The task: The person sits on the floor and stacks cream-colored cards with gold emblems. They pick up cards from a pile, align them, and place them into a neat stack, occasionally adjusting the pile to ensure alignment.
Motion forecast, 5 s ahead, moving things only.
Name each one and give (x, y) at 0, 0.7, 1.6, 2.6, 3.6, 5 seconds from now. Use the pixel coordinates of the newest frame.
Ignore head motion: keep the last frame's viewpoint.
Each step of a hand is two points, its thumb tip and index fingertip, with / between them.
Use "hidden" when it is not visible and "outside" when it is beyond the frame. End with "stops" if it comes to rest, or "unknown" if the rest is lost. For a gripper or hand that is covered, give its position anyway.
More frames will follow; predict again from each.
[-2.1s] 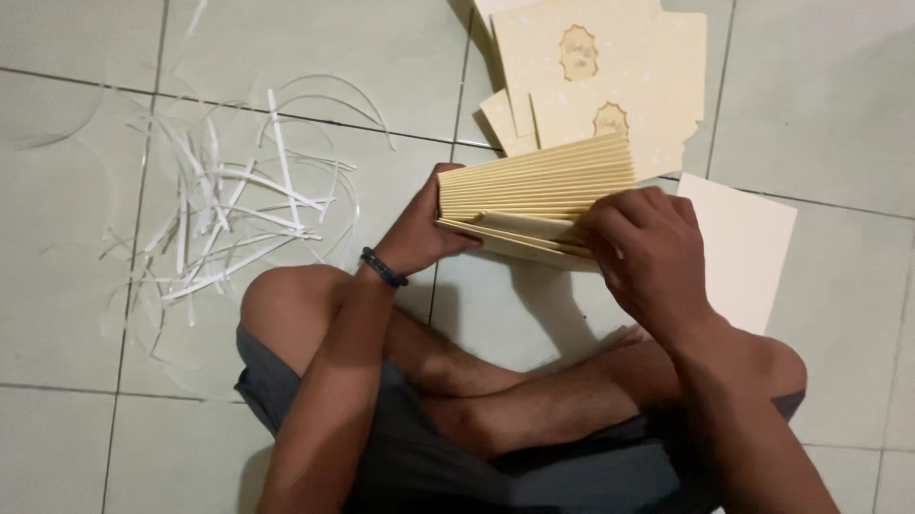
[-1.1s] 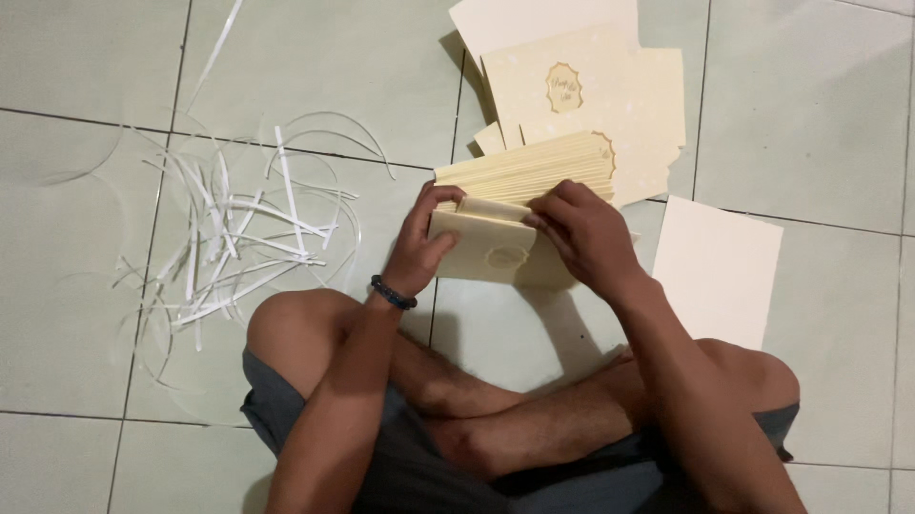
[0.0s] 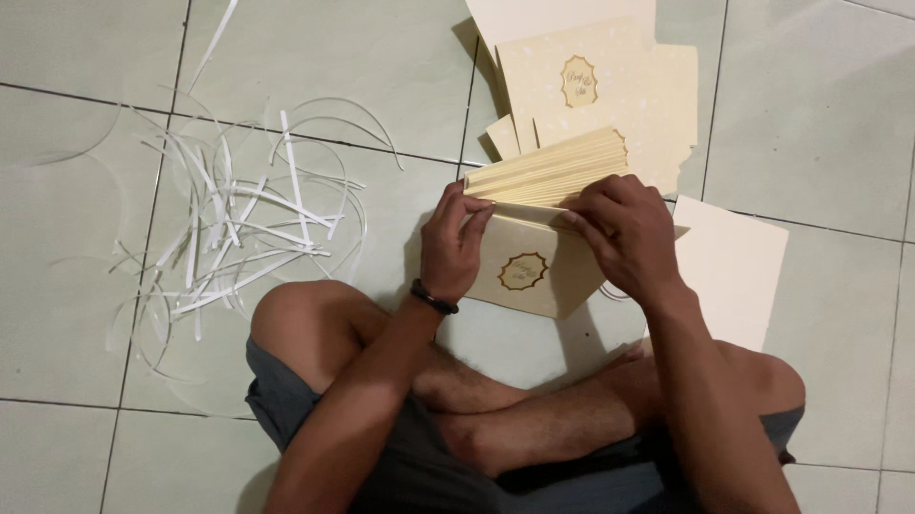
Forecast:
thick stack of cream cards with gold emblems: (540, 214) (541, 219) (511, 286) (507, 310) (511, 242) (518, 311)
cream card with gold emblem: hidden hidden (652, 185) (524, 254) (614, 189) hidden
left hand: (489, 207)/(490, 206) (490, 209)/(491, 210) (476, 229)/(463, 197) (494, 234)/(451, 171) (453, 198)/(440, 169) (498, 298)/(482, 227)
right hand: (564, 215)/(569, 210) (513, 201)/(518, 202) (720, 144)/(724, 132) (582, 221)/(569, 213) (671, 196)/(695, 147) (527, 326)/(543, 257)

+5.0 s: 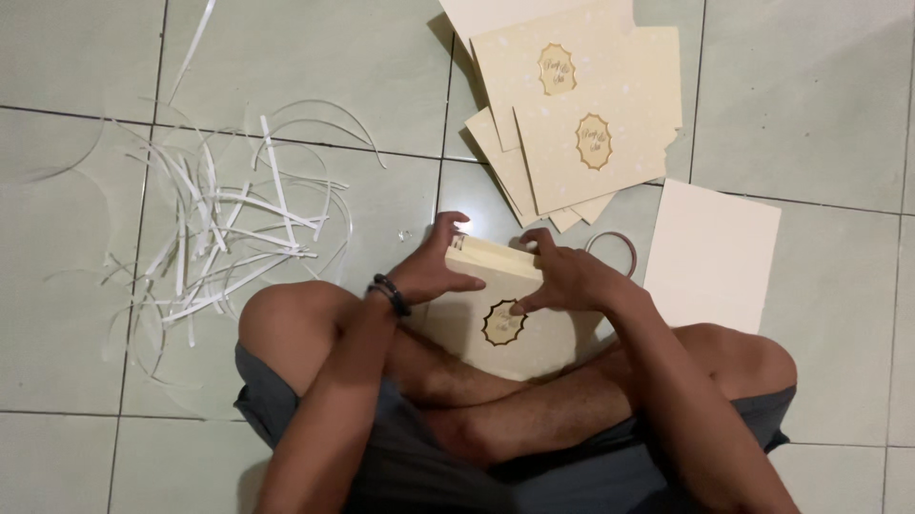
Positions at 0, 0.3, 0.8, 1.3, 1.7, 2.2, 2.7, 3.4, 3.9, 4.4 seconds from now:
thick stack of cream cards with gold emblems: (503, 303) (498, 237) (534, 209) (531, 207) (524, 214) (519, 207) (522, 205) (516, 193) (480, 277) (483, 277)
left hand: (482, 291)/(464, 221) (484, 254)/(471, 212) (467, 235)/(461, 194) (474, 229)/(450, 181) (463, 240)/(455, 192) (467, 238)/(460, 199) (467, 235)/(456, 203) (471, 226)/(448, 187) (447, 267)/(402, 221) (455, 275)/(388, 198)
right hand: (511, 317)/(527, 248) (534, 272)/(543, 225) (587, 255)/(638, 155) (566, 245)/(577, 193) (549, 226)/(574, 187) (470, 265)/(482, 182) (555, 250)/(551, 155) (565, 232)/(579, 180) (525, 296)/(547, 270) (591, 160)/(594, 80)

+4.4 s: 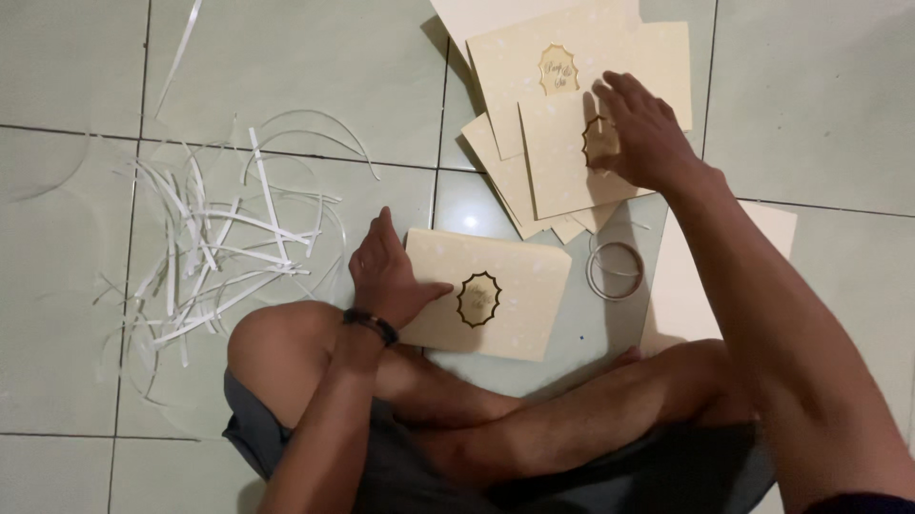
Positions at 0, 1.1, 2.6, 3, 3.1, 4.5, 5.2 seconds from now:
small bunch of cream cards with gold emblems: (598, 144) (623, 147) (636, 201) (633, 191) (630, 188) (622, 190) (633, 198)
left hand: (452, 290)/(382, 211) (554, 95)/(573, 74) (501, 155)/(497, 129) (599, 140)/(599, 148) (585, 88)/(588, 101) (566, 166)/(562, 161) (535, 103)/(531, 93)
right hand: (594, 169)/(597, 84) (636, 155)/(660, 161) (648, 199)/(652, 189) (632, 199)/(643, 182) (638, 197)/(647, 181) (631, 204)/(651, 188) (646, 205)/(645, 192)

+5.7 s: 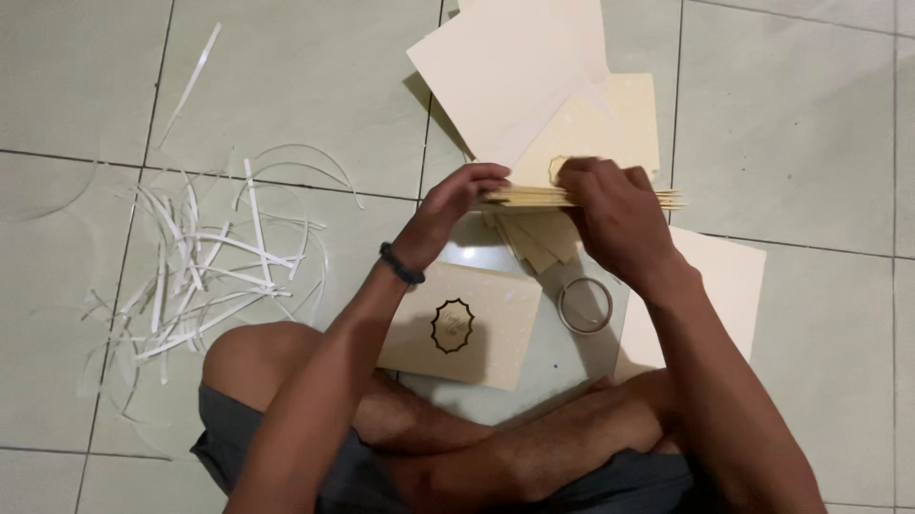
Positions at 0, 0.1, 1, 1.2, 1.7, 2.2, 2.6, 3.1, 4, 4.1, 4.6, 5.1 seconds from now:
thick stack of cream cards with gold emblems: (455, 324) (455, 324) (455, 324) (455, 324) (455, 324) (460, 324) (433, 317) stops
small bunch of cream cards with gold emblems: (572, 197) (563, 200) (509, 207) (510, 202) (502, 173) (461, 321) (433, 313) hidden hidden hidden hidden hidden
small bunch of cream cards with gold emblems: hidden hidden hidden hidden hidden (573, 174) (573, 174) (573, 174) (657, 198) (667, 204) (612, 185) (625, 213)
left hand: (470, 183)/(508, 169) (500, 251)/(493, 189) (448, 224)/(439, 186) (465, 221)/(447, 187) (436, 171)/(403, 123) (424, 310)/(389, 259) (396, 299)/(358, 241) (382, 250)/(370, 197) (467, 171)/(495, 167) (467, 165)/(500, 160) (553, 174)/(570, 151) (529, 212)/(496, 153)
right hand: (565, 206)/(563, 185) (548, 208)/(534, 162) (570, 217)/(598, 183) (554, 219)/(575, 187) (564, 192)/(587, 144) (486, 338)/(542, 306) (471, 359)/(505, 294) (584, 243)/(563, 213) (676, 185)/(660, 183) (703, 196)/(681, 198) (609, 198)/(615, 194) (617, 224)/(613, 198)

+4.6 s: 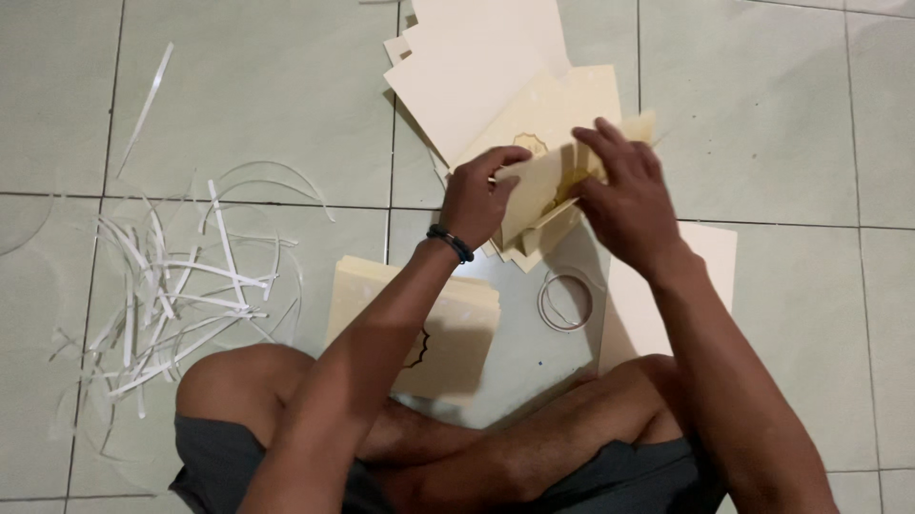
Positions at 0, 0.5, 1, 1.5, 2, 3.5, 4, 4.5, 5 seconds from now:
small bunch of cream cards with gold emblems: (575, 183) (592, 209) (594, 211) (599, 210) (597, 214) (596, 216) (582, 221) (583, 217) (584, 210)
cream card with gold emblem: (529, 146) (531, 160) (502, 138) (489, 135) (502, 113) hidden hidden hidden hidden
left hand: (517, 176)/(531, 152) (501, 215)/(463, 158) (518, 193)/(470, 142) (469, 185)/(480, 180) (451, 123)/(463, 116) (453, 190)/(433, 168) (501, 167)/(478, 151) (506, 160)/(501, 151) (542, 181)/(549, 191)
right hand: (574, 196)/(579, 191) (585, 221)/(579, 195) (592, 223)/(587, 210) (593, 226)/(590, 214) (594, 227)/(591, 213) (593, 232)/(590, 220) (581, 228)/(583, 195) (587, 208)/(593, 205) (584, 210)/(593, 203)

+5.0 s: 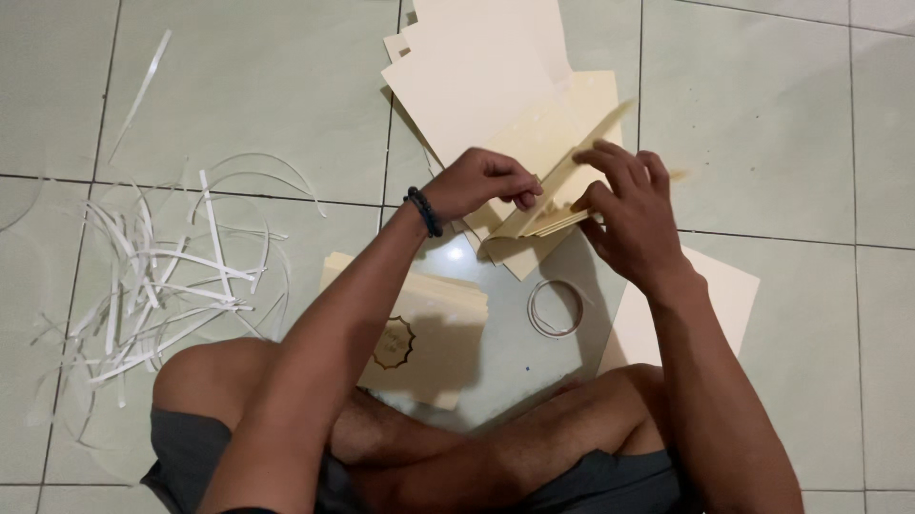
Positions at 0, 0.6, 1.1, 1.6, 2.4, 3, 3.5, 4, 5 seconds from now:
small bunch of cream cards with gold emblems: (575, 214) (576, 216) (582, 203) (576, 221) (569, 222) (548, 192) (556, 174) (551, 175) (416, 320)
left hand: (533, 183)/(540, 194) (485, 212)/(472, 178) (527, 202)/(537, 192) (480, 207)/(465, 164) (477, 189)/(476, 162) (486, 204)/(487, 181) (494, 191)/(483, 159) (494, 194)/(484, 166) (360, 296)/(345, 246)
right hand: (577, 215)/(585, 207) (590, 233)/(581, 224) (591, 217)/(587, 205) (577, 231)/(581, 214) (571, 231)/(570, 201) (542, 206)/(524, 169) (591, 181)/(629, 152) (631, 193)/(652, 95) (493, 296)/(512, 302)

